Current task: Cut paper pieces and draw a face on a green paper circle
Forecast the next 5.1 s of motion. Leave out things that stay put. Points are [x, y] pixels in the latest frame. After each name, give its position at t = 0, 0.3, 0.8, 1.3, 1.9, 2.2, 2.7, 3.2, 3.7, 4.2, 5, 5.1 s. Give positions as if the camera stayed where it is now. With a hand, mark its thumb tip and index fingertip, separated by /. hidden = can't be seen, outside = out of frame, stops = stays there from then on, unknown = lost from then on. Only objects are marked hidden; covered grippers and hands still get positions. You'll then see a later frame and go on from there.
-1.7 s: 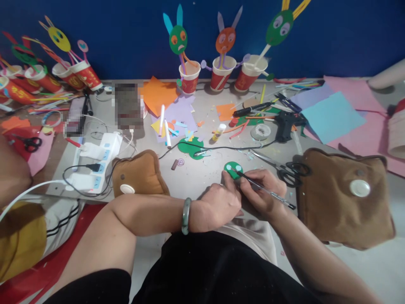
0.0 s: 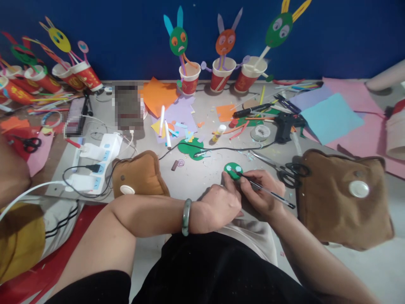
black and clear pen: [264, 189] [263, 188] [263, 188] [263, 188] [263, 188] [264, 189] [263, 189] [263, 189] [267, 188] [272, 201] [276, 199] [283, 196]
right hand: [240, 177]/[240, 176] [240, 177]/[240, 176] [239, 177]/[240, 176] [239, 177]/[240, 176] [240, 177]/[240, 176] [240, 177]/[240, 176] [240, 177]/[240, 176] [240, 178]/[240, 177] [242, 176]/[243, 174] [251, 183]/[252, 182] [257, 184]/[261, 180] [257, 178]/[262, 174]

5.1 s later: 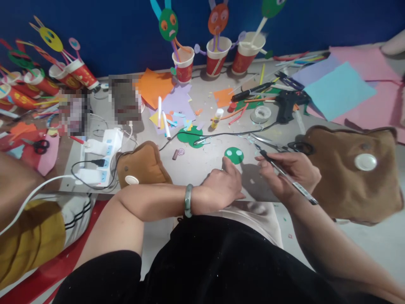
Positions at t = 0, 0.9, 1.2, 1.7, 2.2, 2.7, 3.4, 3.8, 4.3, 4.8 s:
black and clear pen: [285, 175] [263, 172] [262, 173] [259, 174] stops
right hand: [258, 160]/[263, 156] [242, 163]/[241, 162] [241, 164]/[241, 163] [239, 165]/[238, 164] [239, 164]/[238, 165] [238, 164]/[238, 166] [237, 165]/[237, 167] [238, 164]/[238, 166] stops

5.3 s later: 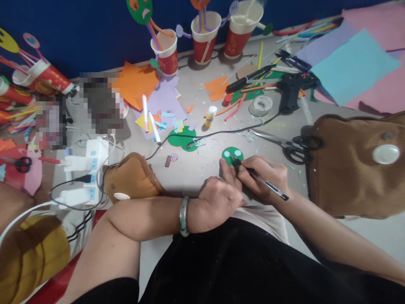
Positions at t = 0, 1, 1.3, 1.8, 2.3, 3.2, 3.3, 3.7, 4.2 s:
black and clear pen: [259, 178] [268, 177] [268, 177] [268, 177] [269, 177] [271, 178] [281, 183] [265, 181] [262, 179]
right hand: [239, 166]/[242, 172] [247, 165]/[248, 169] [246, 164]/[247, 171] [247, 164]/[248, 171] [250, 164]/[251, 171] [254, 165]/[255, 170] [255, 165]/[256, 168] [241, 168]/[241, 171] [237, 167]/[239, 168]

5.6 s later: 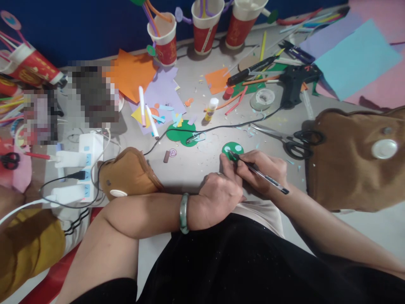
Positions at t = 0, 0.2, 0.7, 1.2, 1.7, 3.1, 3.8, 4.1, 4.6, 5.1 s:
black and clear pen: [259, 172] [259, 172] [258, 173] [259, 174] [260, 175] [261, 174] [261, 175] [263, 176] [272, 173] [271, 172]
right hand: [235, 162]/[237, 164] [236, 162]/[237, 164] [235, 163]/[237, 166] [235, 163]/[238, 165] [238, 163]/[238, 166] [239, 162]/[239, 165] [238, 162]/[239, 166] [240, 162]/[241, 165] [250, 159]/[250, 161] [248, 159]/[248, 162]

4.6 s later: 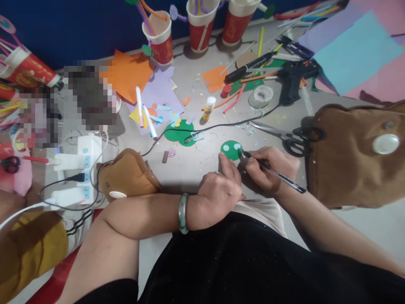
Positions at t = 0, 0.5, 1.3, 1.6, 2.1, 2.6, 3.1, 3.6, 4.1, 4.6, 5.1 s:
black and clear pen: [271, 171] [270, 170] [269, 171] [269, 171] [271, 171] [272, 170] [270, 170] [271, 171] [271, 171] [270, 172] [285, 170]
right hand: [249, 157]/[249, 160] [247, 157]/[247, 160] [246, 159]/[246, 160] [247, 158]/[246, 162] [248, 159]/[249, 163] [250, 158]/[251, 159] [247, 158]/[248, 161] [247, 158]/[249, 161] [250, 159]/[251, 162] [249, 160]/[250, 162] [257, 155]/[258, 156]

